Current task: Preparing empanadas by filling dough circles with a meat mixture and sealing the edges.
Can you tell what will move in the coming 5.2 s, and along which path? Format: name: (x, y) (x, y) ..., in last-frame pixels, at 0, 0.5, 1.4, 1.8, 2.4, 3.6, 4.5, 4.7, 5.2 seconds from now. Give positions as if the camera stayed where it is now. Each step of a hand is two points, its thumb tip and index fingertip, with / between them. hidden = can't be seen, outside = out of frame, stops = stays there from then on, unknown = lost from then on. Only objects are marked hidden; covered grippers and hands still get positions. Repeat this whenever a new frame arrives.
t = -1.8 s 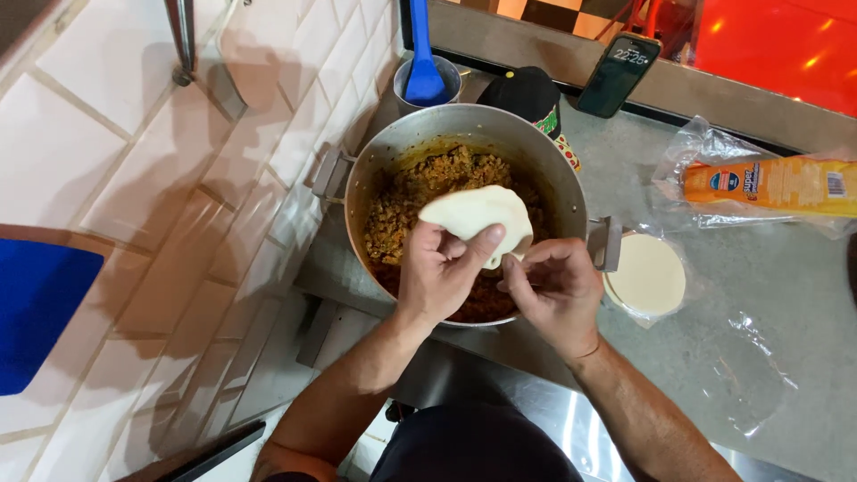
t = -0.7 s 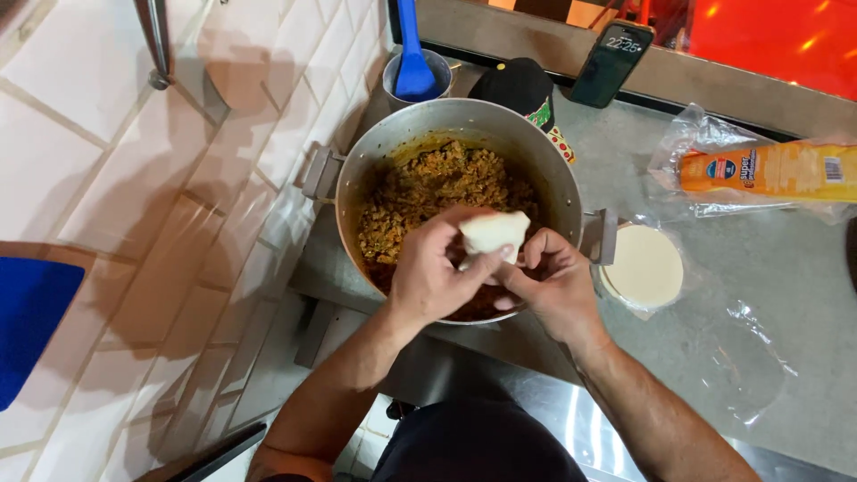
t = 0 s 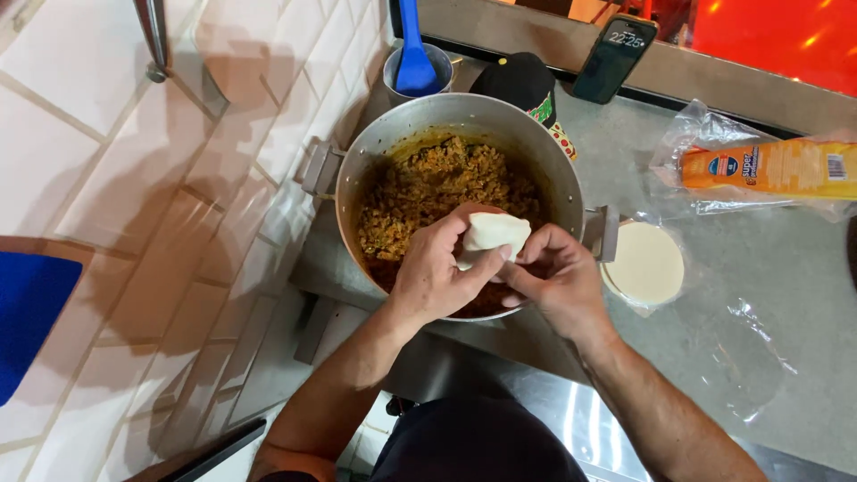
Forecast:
crimped empanada: (495, 238) (483, 237) (487, 242) (484, 245) (501, 253) (493, 271) (479, 248) (472, 268) (472, 276)
left hand: (505, 248)/(499, 218) (488, 238)/(489, 213) (495, 251)/(492, 219) (494, 251)/(488, 220) (513, 272)/(504, 230) (502, 273)/(507, 252) (487, 270)/(483, 231) (474, 275)/(482, 244) (477, 278)/(494, 262)
right hand: (505, 265)/(527, 262) (511, 287)/(510, 269) (515, 286)/(515, 269) (513, 286)/(535, 267) (517, 273)/(539, 270) (543, 293)/(533, 268) (501, 265)/(518, 253) (512, 283)/(522, 255) (521, 292)/(507, 272)

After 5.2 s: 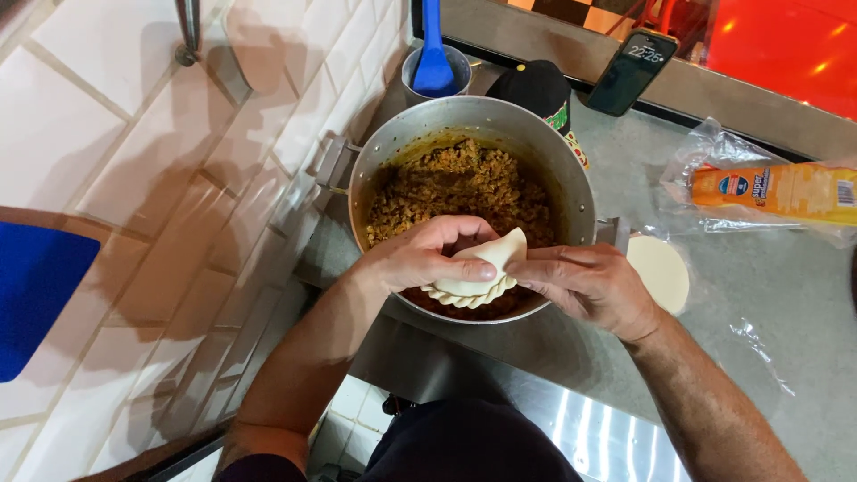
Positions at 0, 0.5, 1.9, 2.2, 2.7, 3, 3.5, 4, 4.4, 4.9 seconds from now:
crimped empanada: (482, 270) (491, 259) (487, 296) (488, 289) (484, 298) (485, 289) (497, 286) (587, 329) outside outside
clear plastic separator sheet: (743, 374) (743, 374) (743, 374) (743, 374) (743, 374) (743, 374) (743, 374) (743, 374) (743, 374) (715, 328)
left hand: (489, 272)/(504, 258) (497, 273)/(498, 247) (501, 312)/(512, 286) (494, 303)/(497, 275) (497, 313)/(508, 285) (497, 303)/(499, 272) (524, 302)/(525, 272) (660, 371)/(669, 334) (839, 407)/(848, 358) (780, 319)/(776, 309)
right hand: (531, 288)/(518, 268) (519, 263)/(544, 258) (533, 290)/(532, 274) (523, 288)/(536, 265) (534, 282)/(516, 267) (520, 275)/(510, 271) (539, 260)/(524, 249) (602, 380)/(618, 316) outside outside

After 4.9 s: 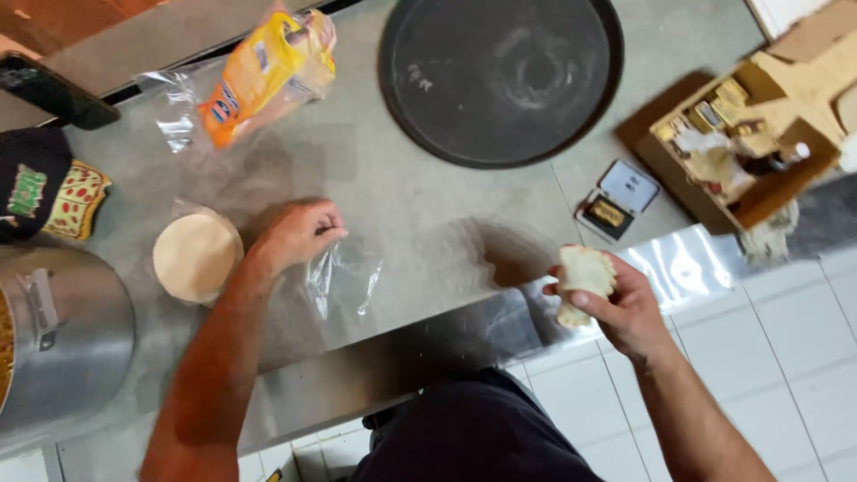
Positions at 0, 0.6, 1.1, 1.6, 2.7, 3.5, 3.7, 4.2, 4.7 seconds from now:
crimped empanada: (584, 281) (588, 235) (482, 218) (433, 237) (436, 224) stops
clear plastic separator sheet: (343, 276) (459, 203) (427, 195) (432, 197) (433, 196) (427, 203) (429, 201) stops
small wooden stamp: (605, 214) (605, 214) (605, 214) (605, 214) (550, 268) (431, 220) (442, 223) (438, 219) (428, 226)
left hand: (345, 237)/(338, 231) (420, 181)/(422, 149) (394, 178)/(387, 159) (399, 178)/(392, 159) (407, 177)/(396, 155) (401, 188)/(394, 168) (402, 187)/(397, 171) (404, 186)/(399, 170) (416, 189)/(413, 181)
right hand: (574, 301)/(566, 259) (583, 248)/(563, 204) (477, 229)/(449, 210) (430, 250)/(409, 225) (554, 286)/(554, 262) (439, 235)/(427, 206) (449, 230)/(438, 217) (447, 233)/(438, 211) (436, 239)/(432, 223)

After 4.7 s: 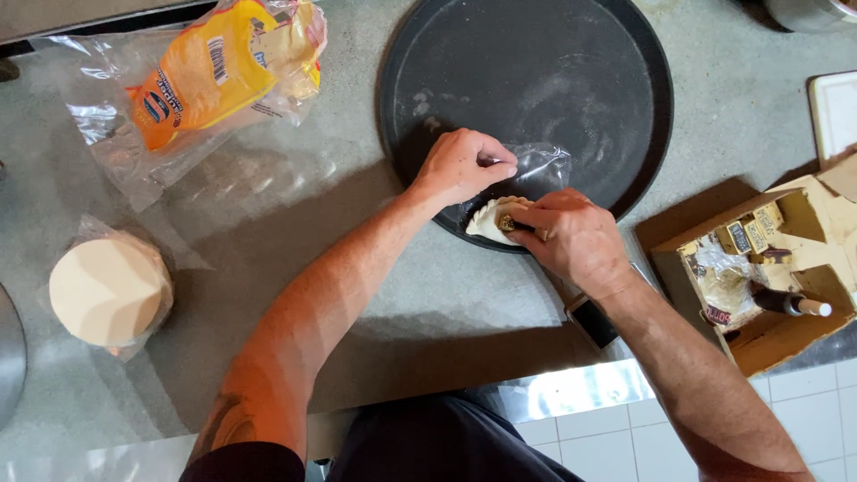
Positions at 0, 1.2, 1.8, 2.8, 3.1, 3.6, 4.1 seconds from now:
clear plastic separator sheet: (522, 185) (521, 219) (519, 194) stops
small wooden stamp: (513, 222) (644, 260) stops
small dark ink bottle: (777, 301) (777, 301) (777, 301) (749, 375) (667, 336) (656, 332) (653, 324)
white bottle cap: (816, 308) (816, 308) (816, 308) (796, 373) (679, 329) (654, 318) (631, 308)
left hand: (511, 171)/(510, 161) (477, 237)/(491, 235) (564, 257)/(575, 218) (664, 299)/(686, 290) (670, 338)/(704, 329) (651, 330)/(622, 303) (637, 294)/(607, 295)
right hand: (513, 238)/(515, 218) (579, 268)/(556, 251) (786, 290)/(856, 267) (739, 379)/(782, 333) (653, 349)/(668, 317) (629, 344)/(647, 309) (630, 338)/(648, 307)

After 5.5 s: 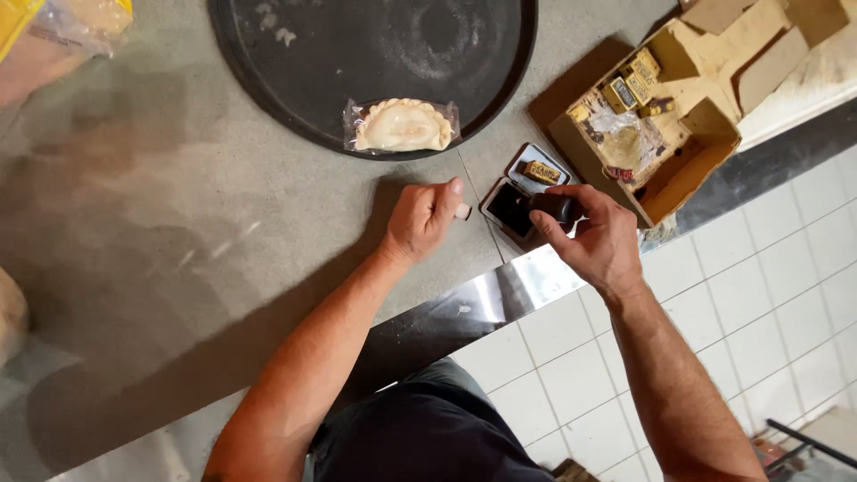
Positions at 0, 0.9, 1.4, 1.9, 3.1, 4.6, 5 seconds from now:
small dark ink bottle: (554, 209) (549, 212) (549, 216) (570, 216) (543, 218) (618, 218) (681, 138)
white bottle cap: (462, 212) (448, 204) (458, 205) (484, 201) hidden (606, 199) (703, 121)
left hand: (456, 179)/(458, 207) (444, 176)/(440, 208) (451, 177)/(441, 207) (488, 202)/(478, 198) (547, 215)/(554, 173) (592, 243)/(600, 186) (503, 219)/(506, 200)
right hand: (535, 217)/(550, 193) (531, 221)/(548, 204) (528, 221)/(546, 204) (567, 219)/(567, 207) (545, 230)/(547, 206) (615, 232)/(615, 204) (676, 153)/(709, 127)

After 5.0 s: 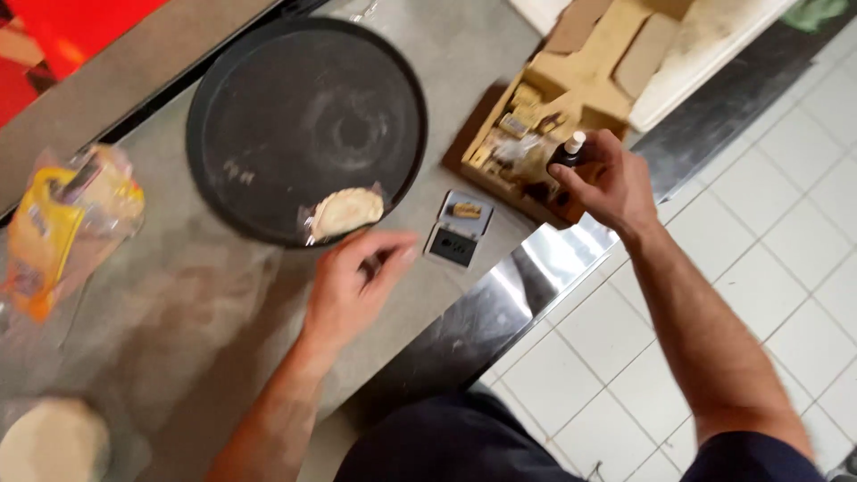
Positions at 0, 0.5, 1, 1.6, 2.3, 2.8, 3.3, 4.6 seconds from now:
small dark ink bottle: (564, 158) (590, 161) hidden hidden hidden hidden hidden hidden
round dough disc: (54, 446) (54, 446) (54, 446) (74, 436) (78, 434) (75, 445) (55, 454) outside
left hand: (411, 258)/(413, 243) (323, 362)/(323, 349) outside (25, 435)/outside (7, 412)/(7, 404) (0, 415)/outside outside/(3, 425) outside
right hand: (564, 171)/(586, 143) (580, 176)/(590, 149) (421, 239)/(423, 226) (71, 454)/(87, 433) (55, 403)/(56, 388) (40, 415)/(42, 402) (21, 435)/(18, 427) (13, 444)/(21, 439)

